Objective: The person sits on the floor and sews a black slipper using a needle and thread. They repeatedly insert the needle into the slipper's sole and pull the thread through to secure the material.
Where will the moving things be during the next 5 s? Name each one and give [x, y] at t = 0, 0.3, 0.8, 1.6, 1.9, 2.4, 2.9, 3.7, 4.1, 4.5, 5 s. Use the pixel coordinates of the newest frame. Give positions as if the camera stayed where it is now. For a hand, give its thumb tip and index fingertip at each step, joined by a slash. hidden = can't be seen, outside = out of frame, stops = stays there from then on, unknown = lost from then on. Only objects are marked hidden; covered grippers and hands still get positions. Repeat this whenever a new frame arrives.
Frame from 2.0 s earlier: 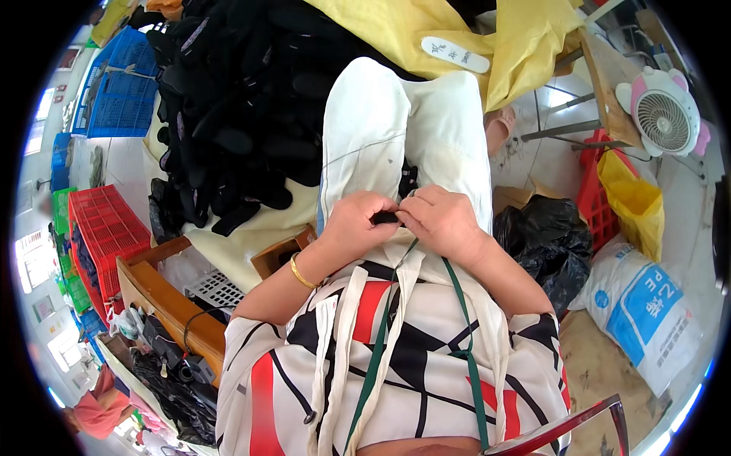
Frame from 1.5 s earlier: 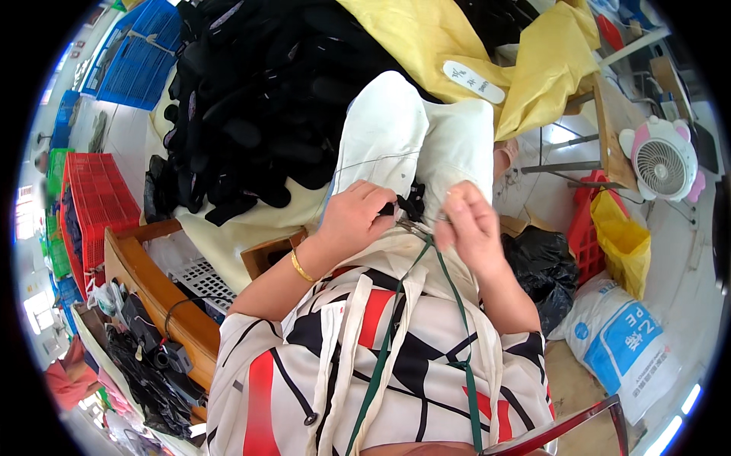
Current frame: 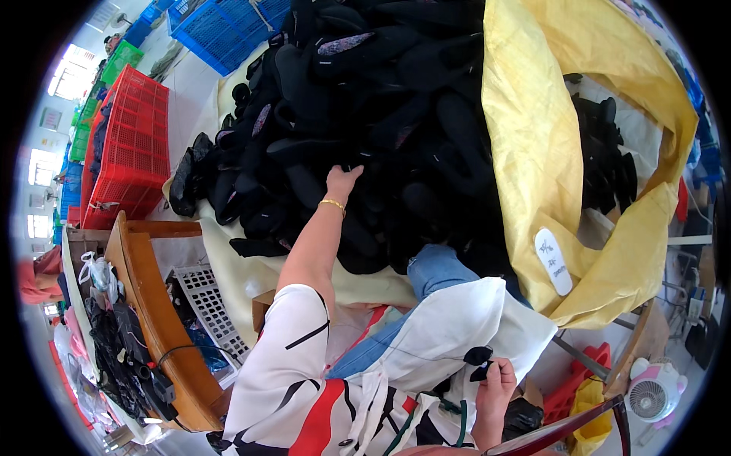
black slipper: [356, 173] [385, 207] [407, 367] [421, 374] [424, 374] [425, 374] [425, 374] [423, 374] [422, 373] [416, 370] [480, 362]
small black fabric bow: [479, 363] [476, 368] [485, 407] hidden hidden hidden hidden hidden hidden hidden [470, 389]
sewing needle with thread: hidden hidden hidden [442, 383] [444, 390] [441, 385] [436, 385] [437, 387] [436, 385] [441, 380] [487, 407]
left hand: [360, 167]/[344, 168] [398, 204]/[393, 194] [357, 393]/[364, 388] [436, 388]/[443, 374] [434, 382]/[442, 375] [433, 380]/[438, 380] [432, 383]/[438, 379] [433, 385]/[439, 380] [432, 382]/[439, 377] [433, 389]/[441, 381] [453, 393]/[453, 381]
right hand: [490, 365]/[488, 363] [488, 370]/[486, 369] [496, 411]/[491, 412] [430, 397]/[430, 390] [446, 399]/[444, 394] [440, 397]/[438, 393] [439, 396]/[437, 391] [439, 395]/[441, 390] [437, 393]/[441, 388] [445, 391]/[452, 384] [504, 407]/[493, 405]

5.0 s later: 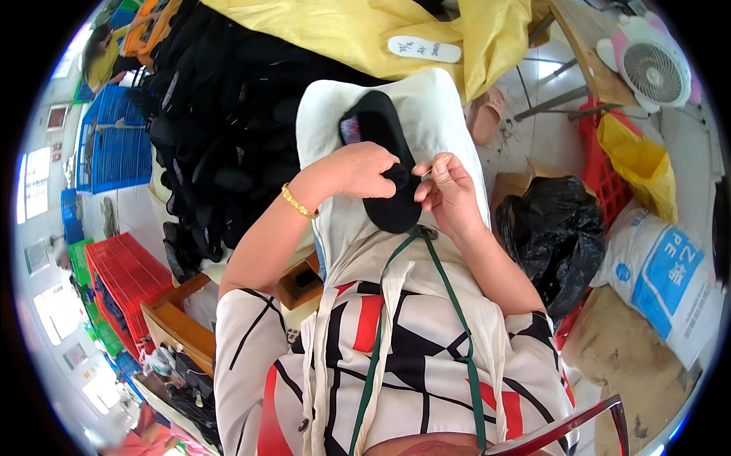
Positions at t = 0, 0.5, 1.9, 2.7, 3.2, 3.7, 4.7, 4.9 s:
black slipper: [382, 148] [390, 174] stops
small black fabric bow: [397, 176] [381, 192] [391, 207] [393, 210] [407, 208] stops
sewing needle with thread: [427, 173] hidden [400, 211] [403, 212] hidden hidden hidden hidden
left hand: [381, 190]/[376, 183] [387, 201]/[381, 200] [382, 202]/[390, 205] [384, 206]/[386, 205] [402, 216]/[397, 214] [404, 216]/[399, 213] stops
right hand: [442, 158]/[434, 168] [421, 171]/[418, 178] [409, 218]/[404, 216] [410, 220]/[403, 218] [411, 218]/[411, 222] [418, 220]/[408, 218] [412, 219]/[408, 204] [411, 213]/[409, 201]

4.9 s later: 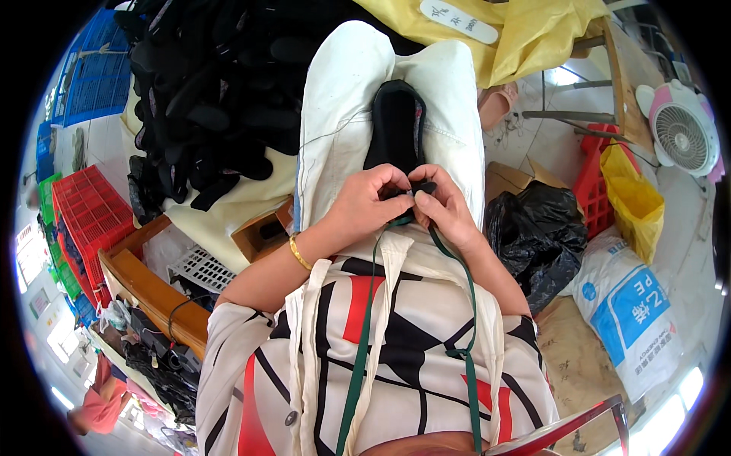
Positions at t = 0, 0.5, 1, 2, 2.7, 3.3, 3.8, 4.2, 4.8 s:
black slipper: [396, 142] [394, 142] [386, 151] [382, 159] [383, 158] [382, 155] stops
small black fabric bow: [412, 192] [398, 187] [377, 195] [377, 215] stops
sewing needle with thread: hidden [402, 176] hidden hidden [398, 181] [377, 197] [378, 199] [373, 199] [367, 194]
left hand: [408, 201]/[404, 190] [399, 195]/[394, 187] [382, 201]/[382, 191] [362, 220]/[373, 211] [360, 217]/[370, 208] [358, 218]/[368, 208] [358, 216]/[368, 209] [358, 220]/[369, 210] [361, 221]/[373, 210]
right hand: [416, 194]/[412, 179] [419, 181]/[404, 167] [392, 192]/[398, 185] [433, 198]/[422, 209] [412, 182]/[414, 179] [395, 208]/[390, 200] [395, 207]/[386, 197] [383, 202]/[382, 197] [380, 197]/[381, 191]

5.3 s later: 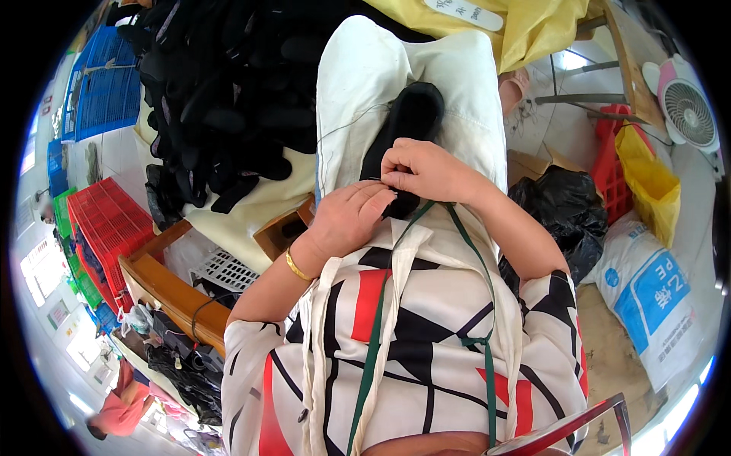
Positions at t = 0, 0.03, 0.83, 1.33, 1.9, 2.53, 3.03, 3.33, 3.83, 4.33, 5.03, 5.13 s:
sewing needle with thread: [377, 178] [377, 177] [407, 143] [402, 182] [420, 152] [433, 134] [454, 130] [410, 182] [405, 188] stops
left hand: [378, 206]/[390, 194] [377, 206]/[389, 193] [389, 197]/[393, 182] [372, 199]/[385, 184] [371, 197]/[386, 182] [366, 202]/[400, 186] [379, 201]/[410, 186] [374, 196]/[399, 184] [372, 196]/[393, 185] stops
right hand: [389, 177]/[391, 172] [388, 177]/[391, 172] [419, 145]/[419, 145] [420, 191]/[417, 186] [430, 168]/[432, 159] [438, 151]/[447, 145] [456, 146]/[466, 141] [425, 192]/[422, 187] [424, 202]/[415, 192] [420, 210]/[420, 201] [425, 201]/[415, 192] [424, 200]/[415, 192]

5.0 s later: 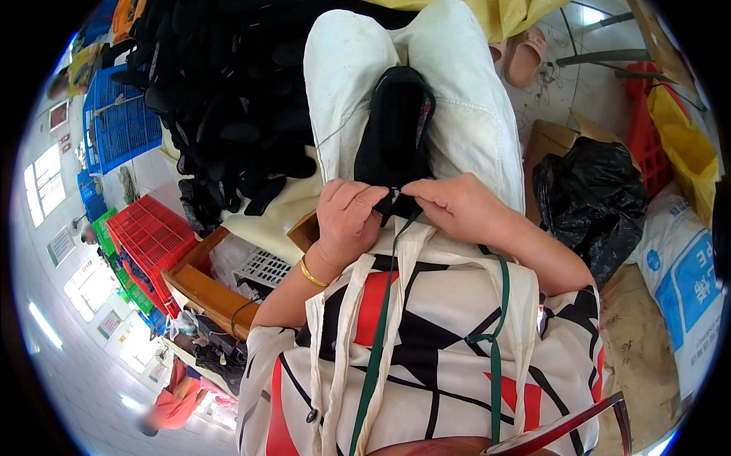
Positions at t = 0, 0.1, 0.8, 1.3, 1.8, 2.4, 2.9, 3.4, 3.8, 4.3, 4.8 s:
black slipper: [395, 137] [395, 137] [394, 137] [398, 120] [389, 149] [382, 153] [389, 146] [324, 138] [347, 141] [350, 146] [355, 147]
small black fabric bow: [394, 195] [394, 195] [398, 196] [395, 203] [389, 193] [387, 194] [395, 193] [297, 167] [317, 120] [331, 116] [339, 111]
sewing needle with thread: [399, 190] [398, 191] [385, 187] [381, 157] [378, 121] [375, 118] [395, 84] [341, 96] hidden hidden hidden
left hand: [368, 206]/[383, 191] [367, 206]/[382, 191] [376, 205]/[390, 194] [377, 206]/[393, 193] [378, 202]/[382, 185] [382, 200]/[378, 190] [372, 200]/[350, 188] [262, 161]/[273, 137] [285, 95]/[274, 92] [317, 101]/[312, 124] [316, 95]/[315, 112]
right hand: [422, 202]/[410, 193] [420, 202]/[410, 193] [412, 193]/[414, 182] [367, 160]/[377, 158] [377, 120]/[377, 137] [367, 119]/[367, 133] [401, 86]/[395, 99] [336, 100]/[338, 104] [359, 114]/[367, 107] [348, 127]/[375, 124] [352, 128]/[380, 131]

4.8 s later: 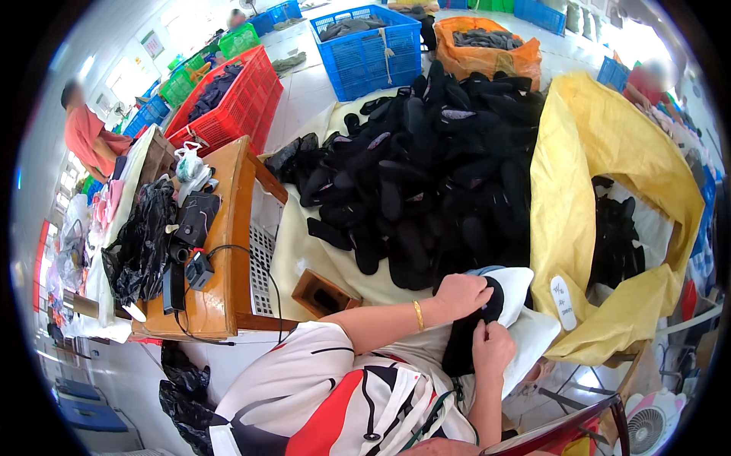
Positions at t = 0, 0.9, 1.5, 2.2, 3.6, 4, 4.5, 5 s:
black slipper: [468, 327] [487, 322] [471, 325] [466, 328] [469, 324] [466, 334] [472, 332] [478, 333]
small black fabric bow: [484, 308] [477, 305] [472, 303] [470, 300] [471, 308] [470, 309] [473, 303] [480, 306]
sewing needle with thread: hidden hidden [483, 319] [472, 312] [477, 310] [496, 309] [521, 306] [526, 310]
left hand: [491, 291]/[476, 292] [490, 325]/[483, 304] [474, 303]/[462, 301] [470, 301]/[463, 303] [474, 299]/[471, 303] [473, 304]/[471, 307] [478, 303]/[464, 304] [470, 313]/[485, 308]
right hand: [482, 322]/[487, 338] [460, 342]/[463, 337] [482, 331]/[478, 331] [475, 323]/[474, 322] [476, 315]/[481, 311] [483, 303]/[484, 304] [526, 295]/[513, 300] [528, 302]/[522, 307]

